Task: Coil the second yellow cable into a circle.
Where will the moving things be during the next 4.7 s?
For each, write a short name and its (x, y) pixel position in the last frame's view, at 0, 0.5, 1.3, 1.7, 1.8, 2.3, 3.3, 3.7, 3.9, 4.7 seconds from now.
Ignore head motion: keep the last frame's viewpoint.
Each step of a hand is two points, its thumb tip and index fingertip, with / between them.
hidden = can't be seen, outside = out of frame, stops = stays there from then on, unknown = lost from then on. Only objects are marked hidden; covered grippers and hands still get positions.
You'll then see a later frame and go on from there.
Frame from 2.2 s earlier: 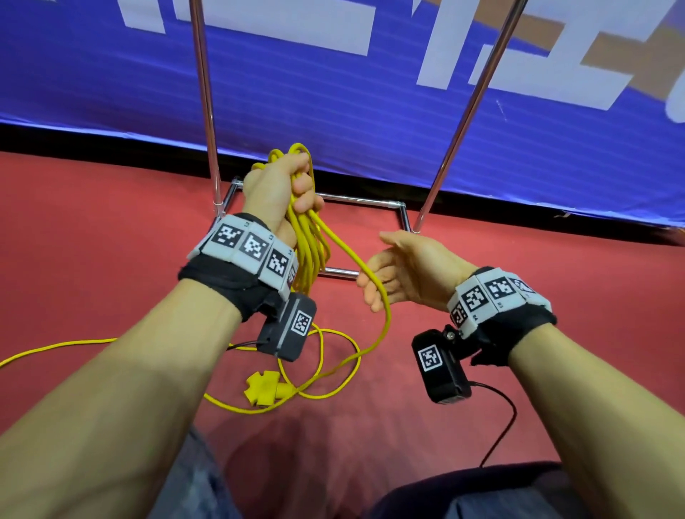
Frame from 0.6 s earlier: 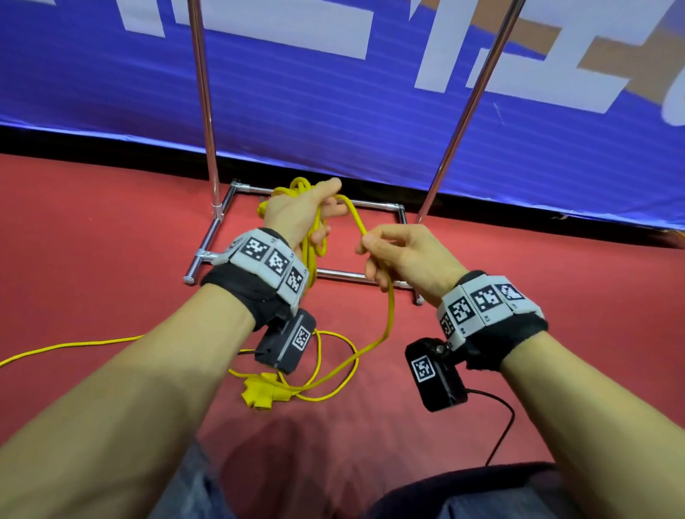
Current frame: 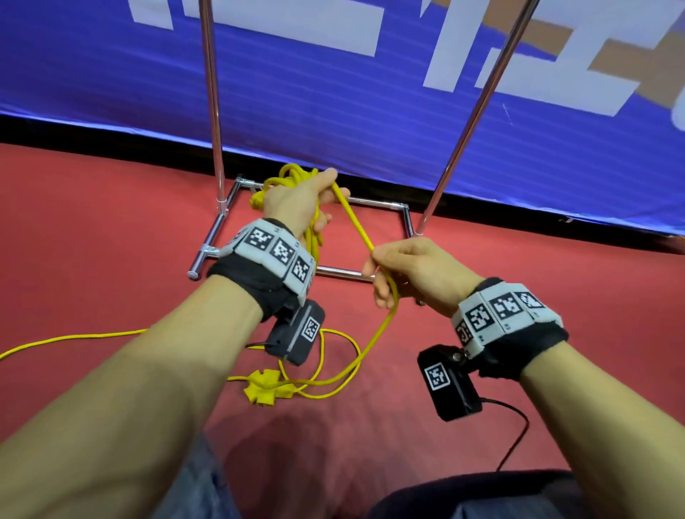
yellow extension cable: (308, 223) (332, 233) (312, 226) (339, 243) (337, 236) (336, 243) (311, 224) (282, 197) (301, 214) (320, 234)
left hand: (335, 174)/(331, 189) (353, 190)/(355, 195) (336, 177)/(336, 182) (371, 208)/(372, 216) (363, 197)/(365, 206) (372, 205)/(373, 216) (312, 163)/(308, 165) (309, 151)/(305, 161) (334, 183)/(328, 196) (335, 186)/(336, 196)
right hand: (371, 249)/(366, 274) (368, 239)/(359, 255) (367, 262)/(359, 285) (367, 232)/(357, 259) (369, 240)/(360, 267) (364, 227)/(354, 245) (393, 281)/(406, 288) (423, 245)/(441, 263) (429, 220)/(444, 228) (374, 253)/(370, 272)

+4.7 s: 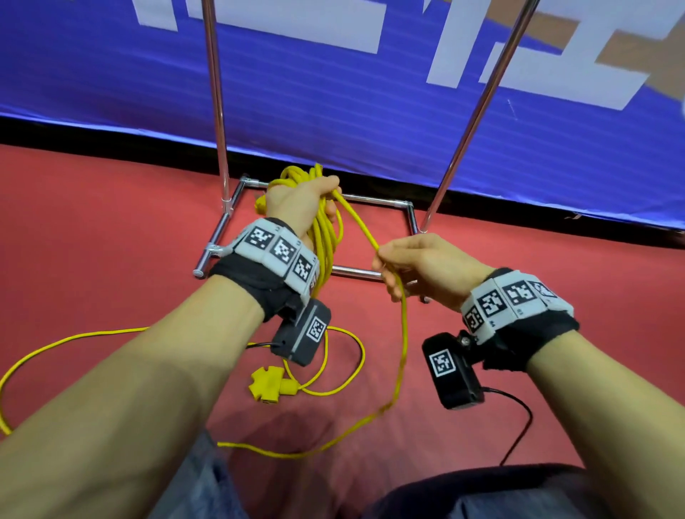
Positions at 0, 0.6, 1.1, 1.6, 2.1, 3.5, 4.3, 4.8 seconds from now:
yellow extension cable: (321, 230) (324, 231) (335, 244) (328, 242) (318, 229) (283, 204) (315, 231) (313, 222)
left hand: (336, 182)/(337, 193) (336, 182)/(340, 192) (358, 199)/(357, 211) (363, 194)/(357, 204) (344, 177)/(340, 187) (285, 145)/(280, 148) (350, 194)/(348, 202) (326, 177)/(328, 179)
right hand: (375, 249)/(372, 267) (359, 245)/(357, 284) (359, 209)/(353, 241) (372, 232)/(357, 248) (376, 239)/(368, 268) (397, 274)/(401, 287) (402, 191)/(390, 185) (348, 259)/(352, 291)

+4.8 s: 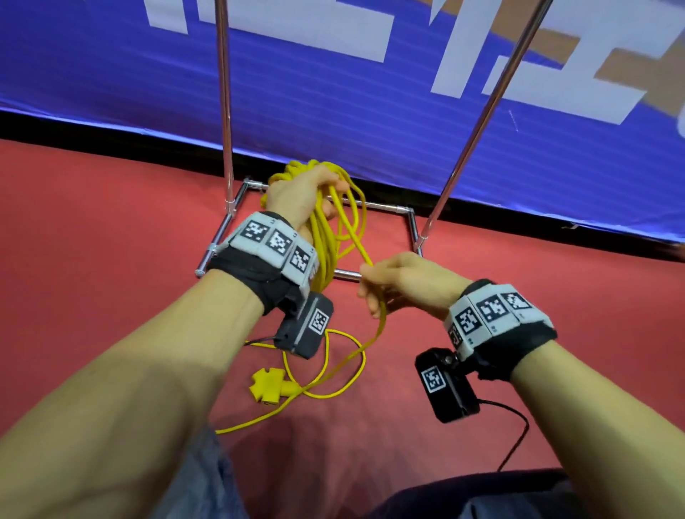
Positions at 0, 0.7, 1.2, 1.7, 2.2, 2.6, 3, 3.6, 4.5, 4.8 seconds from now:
yellow extension cable: (324, 225) (337, 246) (316, 227) (317, 227) (327, 235) (313, 232) (318, 221) (289, 209) (339, 248) (311, 233)
left hand: (338, 181)/(340, 182) (378, 204)/(359, 214) (337, 166)/(337, 174) (328, 177)/(331, 179) (346, 184)/(352, 191) (340, 174)/(339, 183) (326, 162)/(327, 172) (301, 155)/(295, 165) (378, 205)/(372, 210) (337, 177)/(338, 188)
right hand: (358, 262)/(361, 293) (366, 214)/(361, 245) (363, 236)/(347, 247) (357, 256)/(349, 274) (356, 222)/(352, 255) (368, 230)/(352, 252) (367, 259)/(369, 279) (397, 241)/(426, 255) (359, 217)/(357, 253) (358, 239)/(349, 257)

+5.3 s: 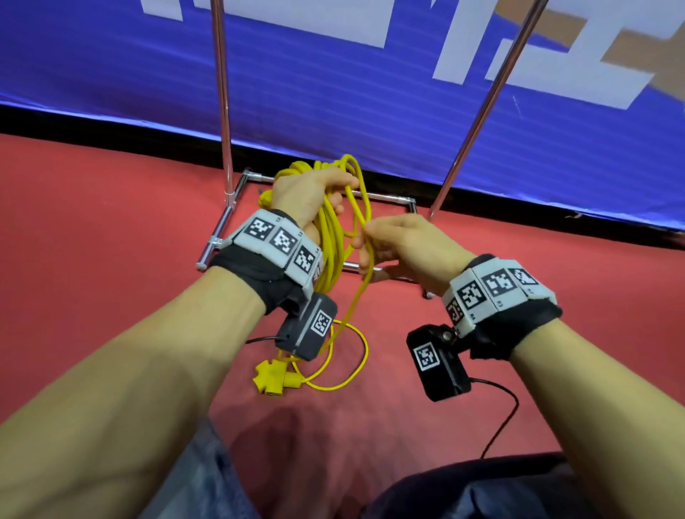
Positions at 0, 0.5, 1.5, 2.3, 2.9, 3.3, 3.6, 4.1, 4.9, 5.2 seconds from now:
yellow extension cable: (331, 227) (334, 234) (315, 209) (302, 199) (293, 193) (328, 223) (345, 234) (325, 226) (329, 228) (317, 213)
left hand: (355, 181)/(352, 182) (366, 191)/(365, 198) (336, 154)/(337, 163) (309, 141)/(302, 147) (321, 170)/(315, 180) (365, 161)/(364, 195) (379, 196)/(373, 202) (354, 163)/(350, 178) (353, 183)/(353, 194) (327, 162)/(329, 174)
right hand: (362, 228)/(354, 245) (360, 201)/(356, 233) (364, 234)/(349, 246) (400, 265)/(400, 275) (449, 184)/(456, 193) (401, 181)/(385, 183) (362, 214)/(361, 247) (364, 210)/(357, 234) (359, 207)/(357, 227) (364, 261)/(358, 271)

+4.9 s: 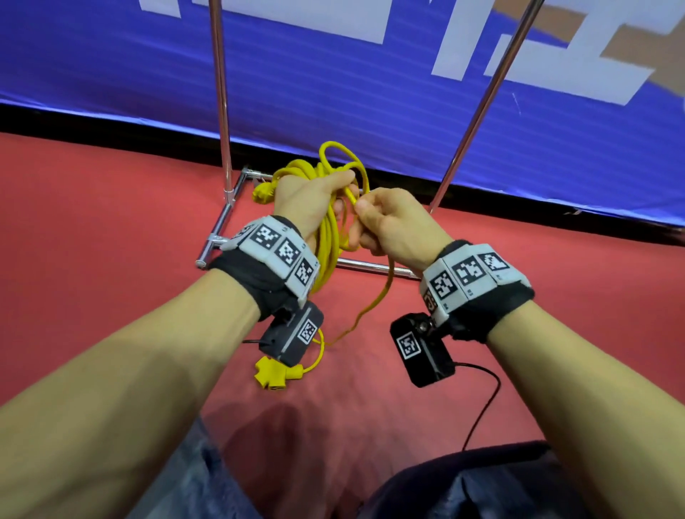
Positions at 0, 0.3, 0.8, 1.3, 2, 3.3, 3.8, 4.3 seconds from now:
yellow extension cable: (327, 223) (316, 207) (323, 214) (307, 203) (295, 195) (329, 223) (322, 210) (323, 205)
left hand: (351, 177)/(351, 188) (325, 157)/(327, 168) (331, 162)/(333, 176) (303, 144)/(301, 148) (318, 170)/(312, 179) (358, 182)/(353, 197) (360, 192)/(344, 203) (346, 166)/(342, 178)
right hand: (357, 201)/(355, 222) (363, 255)/(357, 265) (345, 243)/(346, 262) (340, 280)/(348, 297) (444, 207)/(441, 211) (348, 211)/(344, 244) (345, 222)/(338, 247) (329, 260)/(334, 258)

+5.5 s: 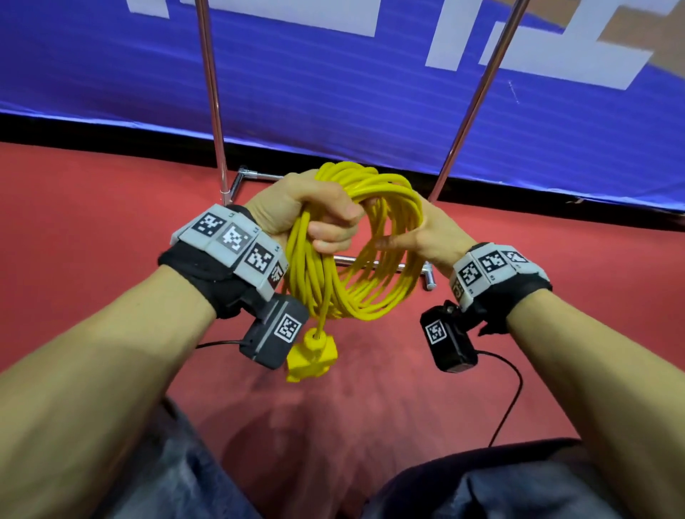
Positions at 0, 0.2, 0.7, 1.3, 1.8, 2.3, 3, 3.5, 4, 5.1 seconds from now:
yellow extension cable: (353, 242) (357, 244) (374, 238) (379, 235) (403, 230) (376, 240) (375, 247) (378, 248) (401, 239) (411, 182)
left hand: (365, 225)/(378, 230) (359, 206)/(379, 204) (340, 225)/(335, 200) (310, 145)/(312, 139) (287, 155)/(303, 171) (368, 238)/(356, 233) (335, 231)/(330, 241) (337, 250)/(355, 247) (336, 272)/(345, 278) (359, 287)/(361, 292)
right hand: (367, 246)/(382, 197) (378, 251)/(364, 222) (406, 222)/(406, 219) (406, 205)/(414, 200) (432, 196)/(436, 204) (396, 201)/(402, 213) (388, 210)/(399, 214) (409, 213)/(401, 208) (434, 207)/(425, 204) (449, 148)/(444, 144)

